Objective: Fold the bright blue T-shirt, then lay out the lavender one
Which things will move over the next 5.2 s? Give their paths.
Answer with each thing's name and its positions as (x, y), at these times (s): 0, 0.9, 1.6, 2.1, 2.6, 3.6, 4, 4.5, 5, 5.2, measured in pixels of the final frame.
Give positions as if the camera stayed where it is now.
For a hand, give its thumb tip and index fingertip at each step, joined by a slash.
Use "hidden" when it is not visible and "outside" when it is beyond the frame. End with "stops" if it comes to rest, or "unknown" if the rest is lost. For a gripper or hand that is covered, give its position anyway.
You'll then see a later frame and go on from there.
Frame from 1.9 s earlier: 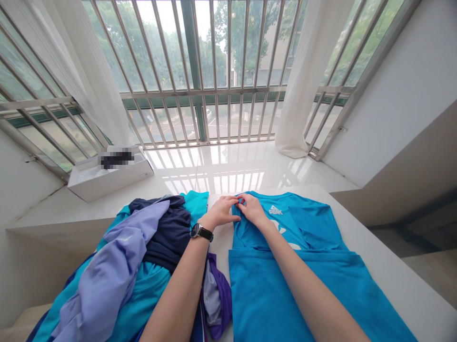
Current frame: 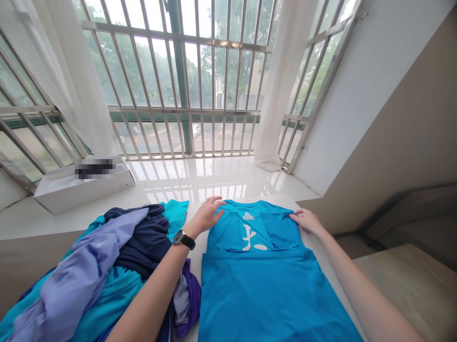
bright blue T-shirt: (261, 260) (258, 262) (261, 265) (261, 264) (259, 264) (261, 264) (261, 264) (261, 264) (266, 296) (270, 303)
left hand: (223, 210)/(227, 204) (291, 206)/(288, 205) (282, 207)/(285, 205) (282, 210)/(285, 214) (282, 211)/(284, 212) (251, 253)/(256, 241) outside/(238, 336) outside outside outside
right hand: (290, 213)/(294, 216) (289, 207)/(291, 209) (287, 221)/(288, 219) (286, 219)/(282, 216) (290, 228)/(284, 216) (297, 223)/(288, 213) (309, 241)/(301, 233) outside/(337, 332) outside outside

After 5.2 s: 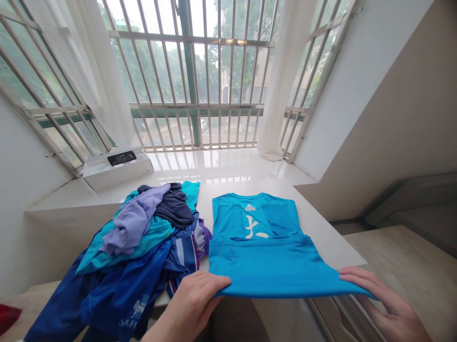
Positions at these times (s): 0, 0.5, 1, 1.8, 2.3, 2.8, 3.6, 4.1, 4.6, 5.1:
bright blue T-shirt: (261, 245) (261, 223) (255, 222) (249, 213) (248, 216) (252, 213) (253, 214) (252, 216) (250, 216) (253, 221)
left hand: (219, 294)/(232, 285) (220, 204)/(218, 206) (218, 201)/(215, 200) (216, 199)/(216, 190) (216, 216)/(206, 221) (217, 212)/(210, 214) (212, 215)/(210, 211) (267, 192)/(262, 200) unknown
right hand: (353, 292)/(340, 280) (300, 199)/(298, 201) (277, 197)/(280, 203) (272, 193)/(273, 194) (270, 193)/(271, 194) (271, 194)/(274, 193) (274, 195)/(277, 196) (268, 194)/(271, 196) (262, 197)/(261, 197) (284, 200)/(292, 207)

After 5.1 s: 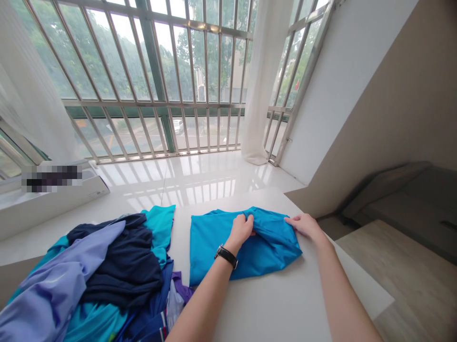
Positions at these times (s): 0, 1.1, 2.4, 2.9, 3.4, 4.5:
left hand: (253, 215)/(251, 223) (256, 216)/(255, 225) (256, 214)/(256, 224) (268, 209)/(267, 215) (271, 206)/(271, 216) (220, 244)/(212, 224)
right hand: (283, 219)/(293, 227) (277, 221)/(282, 220) (272, 228)/(285, 241) (279, 235)/(292, 247) (283, 234)/(293, 248) (257, 229)/(260, 212)

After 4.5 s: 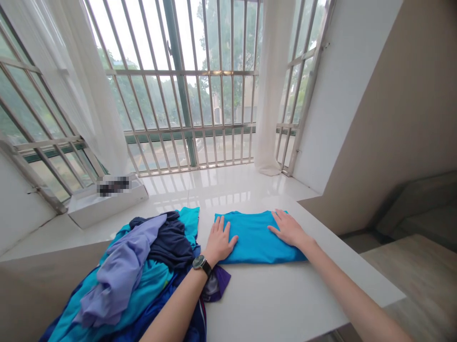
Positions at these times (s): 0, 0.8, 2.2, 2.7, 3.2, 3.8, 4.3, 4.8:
bright blue T-shirt: (255, 237) (252, 238) (261, 242) stops
left hand: (237, 236)/(230, 221) (220, 216)/(220, 213) (222, 218)/(224, 218) (221, 215)/(222, 217) (222, 215)/(222, 215) (220, 217)/(217, 222) (219, 216)/(216, 219) (217, 215)/(217, 210)
right hand: (268, 227)/(272, 214) (272, 213)/(273, 208) (279, 214)/(279, 215) (278, 212)/(280, 213) (279, 213)/(281, 212) (281, 210)/(284, 215) (281, 210)/(284, 214) (282, 210)/(285, 205)

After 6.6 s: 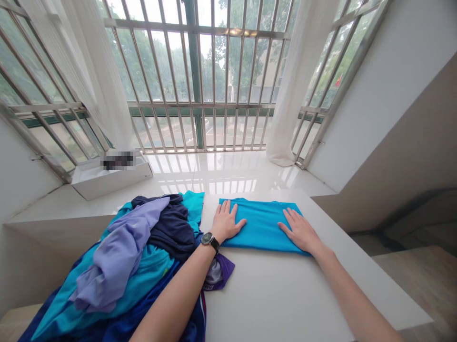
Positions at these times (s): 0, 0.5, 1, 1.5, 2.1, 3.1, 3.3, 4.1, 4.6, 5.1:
bright blue T-shirt: (261, 225) (264, 226) (263, 227) (273, 249) (257, 248) (253, 238) (253, 237) (255, 237) (252, 230) (253, 227)
left hand: (247, 220)/(236, 204) (256, 231)/(245, 210) (265, 240)/(249, 220) (297, 312)/(270, 284) (253, 298)/(247, 267) (287, 310)/(289, 274) (285, 308)/(287, 273) (262, 294)/(261, 297) (260, 270)/(256, 270) (244, 267)/(246, 263)
right hand: (278, 224)/(284, 211) (279, 223)/(285, 211) (284, 214)/(288, 209) (267, 218)/(268, 208) (243, 216)/(245, 203) (254, 213)/(259, 200) (263, 213)/(263, 199) (281, 293)/(277, 258) (286, 278)/(274, 267) (282, 255)/(279, 251)

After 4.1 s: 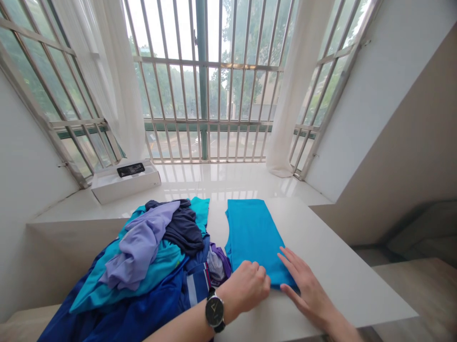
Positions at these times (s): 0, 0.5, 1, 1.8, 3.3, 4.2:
bright blue T-shirt: (256, 239) (252, 233) (253, 230) (254, 227) stops
left hand: (262, 285)/(261, 288) (260, 264)/(257, 266) (246, 261)/(248, 258) (241, 241)/(238, 236) (241, 230)/(238, 233) (241, 229)/(238, 231)
right hand: (280, 287)/(275, 256) (284, 273)/(273, 264) (279, 252)/(277, 249) (274, 231)/(276, 240) (274, 231)/(277, 235) (272, 228)/(272, 229)

